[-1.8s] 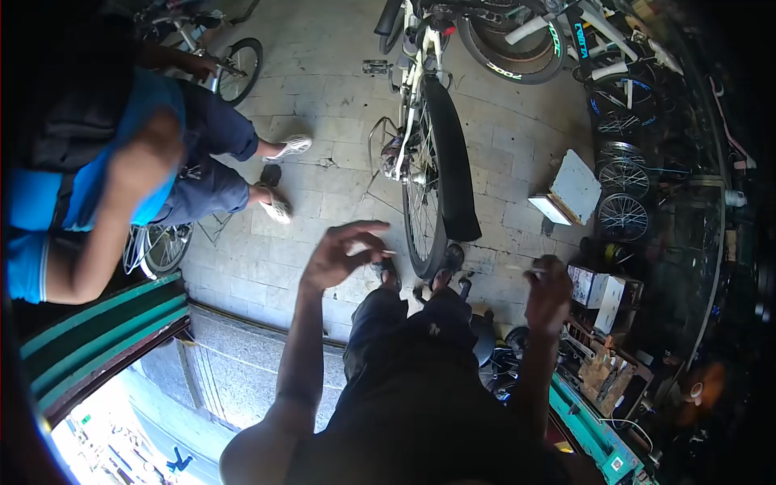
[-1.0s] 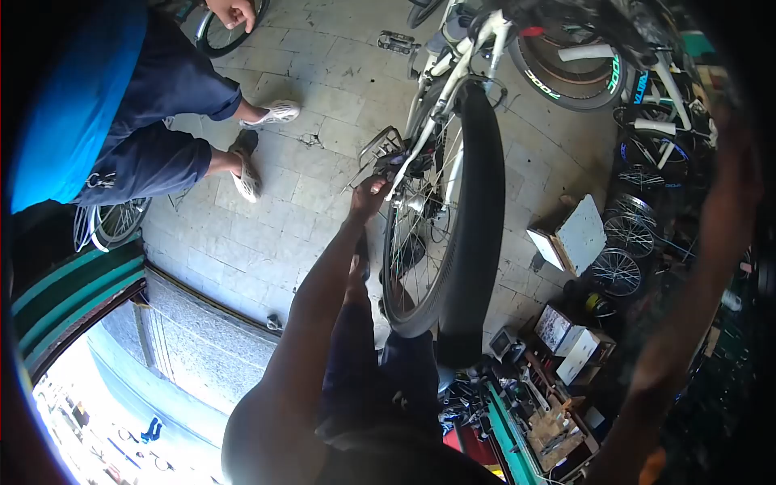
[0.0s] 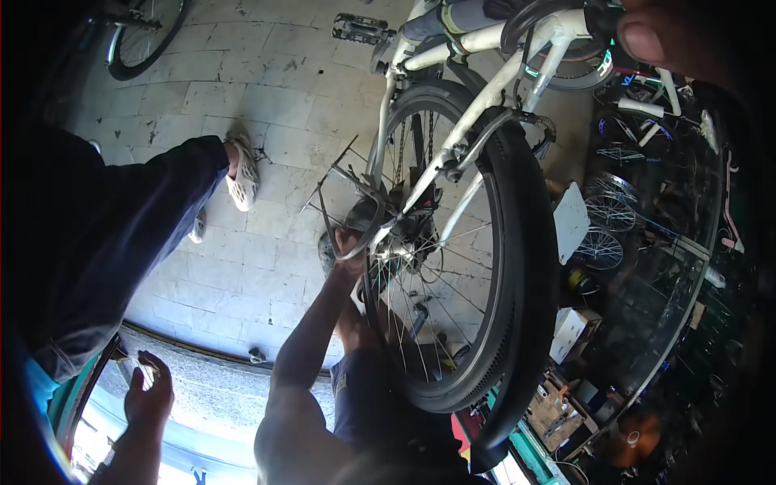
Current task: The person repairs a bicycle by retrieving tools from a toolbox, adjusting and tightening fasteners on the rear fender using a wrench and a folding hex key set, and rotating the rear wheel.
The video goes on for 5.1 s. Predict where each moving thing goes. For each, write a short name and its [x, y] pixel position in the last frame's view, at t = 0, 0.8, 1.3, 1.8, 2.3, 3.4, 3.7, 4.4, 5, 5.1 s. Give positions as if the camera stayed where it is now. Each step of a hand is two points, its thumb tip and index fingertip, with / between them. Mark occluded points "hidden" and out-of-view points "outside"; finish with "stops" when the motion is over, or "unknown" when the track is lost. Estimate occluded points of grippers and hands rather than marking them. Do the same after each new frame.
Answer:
white bicycle with black fender: [455, 182] [456, 181] [451, 189] [451, 191] [450, 193] [436, 219] stops
left hand: [365, 226]/[372, 219] [366, 241]/[366, 238] [365, 236]/[360, 229] unknown
right hand: outside/[668, 30] [598, 9]/[625, 29] [645, 5]/[654, 19] unknown

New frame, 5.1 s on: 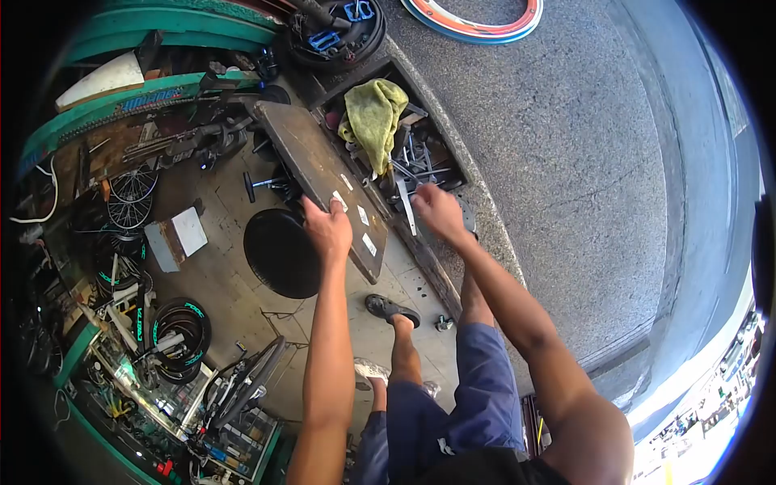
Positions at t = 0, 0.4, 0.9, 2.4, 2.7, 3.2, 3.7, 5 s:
flat silver wrench: [406, 206] [406, 206] [406, 206] [519, 231] [333, 360] [282, 415] [257, 404] [256, 416]
olive toolbox lid: [323, 184] [320, 191] [321, 195] [405, 121] [415, 115] [415, 115] hidden hidden
yellow-green rag: [375, 119] [365, 118] [425, 182] hidden hidden hidden hidden hidden
left hand: [334, 198]/[312, 189] [327, 201]/[310, 193] [321, 207]/[304, 198] [407, 160]/[365, 157] [332, 330]/[357, 323] [292, 400]/[297, 395] [261, 389]/[264, 391] [254, 394]/[257, 392]
right hand: [410, 200]/[417, 192] [382, 117]/[376, 106] [406, 143]/[398, 133] [552, 237]/[557, 234] [386, 351]/[384, 349] [261, 441]/[259, 436] [200, 450]/[198, 445] [239, 442]/[238, 438]

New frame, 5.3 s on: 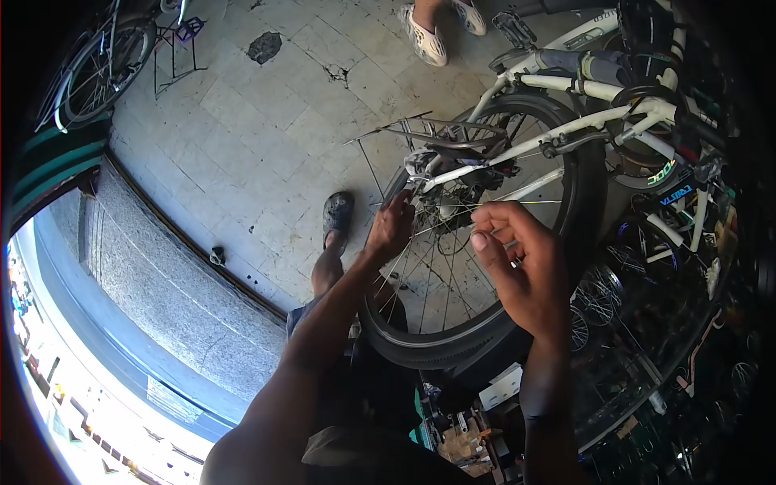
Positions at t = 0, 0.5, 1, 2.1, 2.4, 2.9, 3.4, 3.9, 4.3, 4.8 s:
flat silver wrench: [412, 188] [409, 188] [403, 213] [403, 197] [411, 189] [413, 186] [414, 183] [409, 186] [409, 200] [418, 194]
left hand: [408, 208]/[408, 194] [400, 205]/[399, 193] [402, 236]/[398, 225] [408, 219]/[401, 198] [414, 206]/[407, 190] [401, 198]/[399, 196] [390, 203]/[395, 196] [396, 208]/[393, 200] [411, 222]/[404, 202] [422, 221]/[409, 196]
right hand: [471, 236]/[478, 217] [454, 243]/[463, 223] [467, 235]/[474, 215] [495, 215]/[505, 204] [486, 220]/[500, 207] [482, 220]/[497, 209] [482, 221]/[497, 208] [483, 223]/[498, 210] stops

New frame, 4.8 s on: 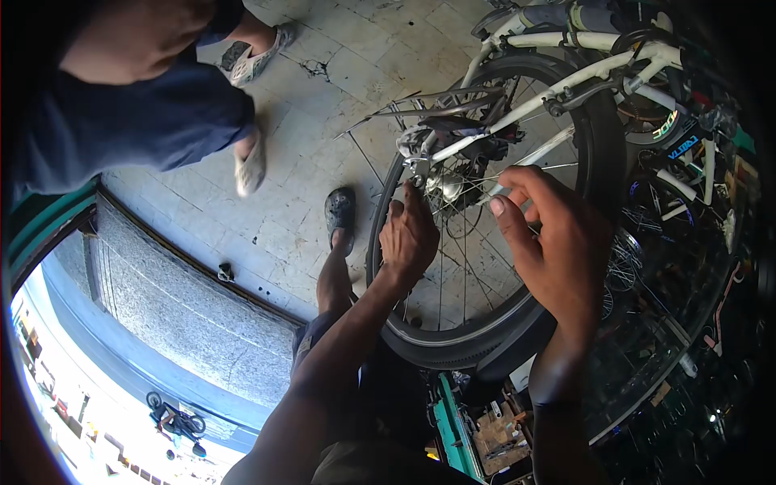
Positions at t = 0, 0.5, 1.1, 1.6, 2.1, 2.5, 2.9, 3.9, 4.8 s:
flat silver wrench: [416, 177] [419, 171] [419, 167] [419, 232] [441, 189] [427, 182] [429, 177] [431, 165] [432, 163]
left hand: [424, 206]/[406, 180] [435, 198]/[418, 185] [433, 181]/[421, 192] [412, 211]/[427, 219] [418, 149]/[424, 145] [421, 153]/[429, 160] [420, 157]/[427, 157] [426, 165]/[426, 155] [426, 144]/[426, 158]
right hand: [498, 201]/[512, 182] [500, 204]/[516, 185] [505, 210]/[525, 195] [385, 275]/[431, 244] [435, 206]/[439, 203] [416, 192]/[428, 192] [430, 171]/[427, 185] [422, 168]/[433, 170] [416, 173]/[430, 173]

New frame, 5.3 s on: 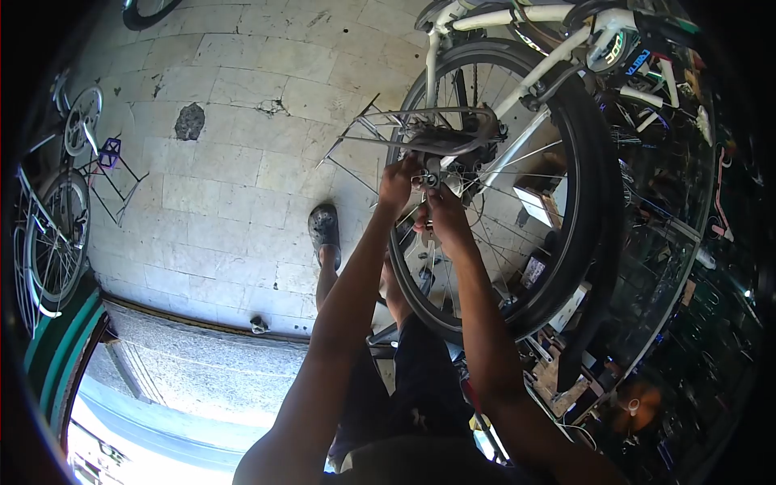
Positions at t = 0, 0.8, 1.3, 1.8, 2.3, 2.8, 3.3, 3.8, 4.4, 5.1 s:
flat silver wrench: [428, 206] [433, 173] [431, 175] [525, 315] [529, 219] [424, 198] [423, 195] [424, 194] [421, 178] [469, 235]
left hand: [412, 157]/[422, 171] [422, 163]/[418, 161] [419, 156]/[419, 173] [429, 161]/[426, 174] [419, 160]/[423, 170] [413, 165]/[412, 165] [418, 151]/[413, 167] [411, 153]/[411, 167] [418, 173]/[412, 158] [433, 157]/[425, 167]
right hand: [430, 189]/[420, 194] [415, 200]/[433, 181] [414, 195]/[427, 183] [535, 352]/[535, 311] [523, 241]/[537, 209] [419, 215]/[418, 204] [423, 209]/[417, 204] [423, 207]/[415, 206] [405, 202]/[425, 187] [472, 253]/[477, 229]

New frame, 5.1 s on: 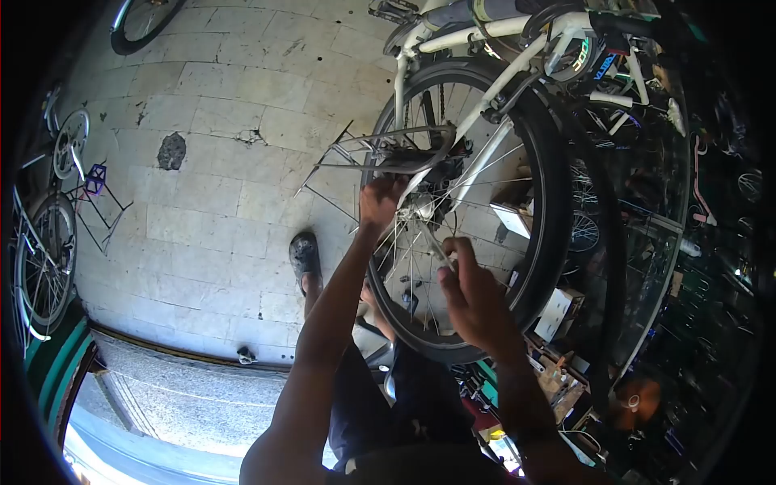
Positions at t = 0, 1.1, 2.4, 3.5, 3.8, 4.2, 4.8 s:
flat silver wrench: [439, 249] [399, 216] [395, 214] [395, 216] [407, 224] [394, 214] [392, 199]
left hand: [404, 179]/[397, 189] [387, 179]/[384, 188] [379, 177]/[377, 191] [382, 180]/[380, 186] [385, 181]/[386, 186] [385, 175]/[390, 189] [383, 183]/[371, 164]
right hand: [443, 266]/[447, 242] [399, 227]/[390, 226] [406, 218]/[399, 213] [403, 226]/[386, 228] [406, 245]/[409, 239] [395, 226]/[398, 215] [370, 218]/[395, 206]

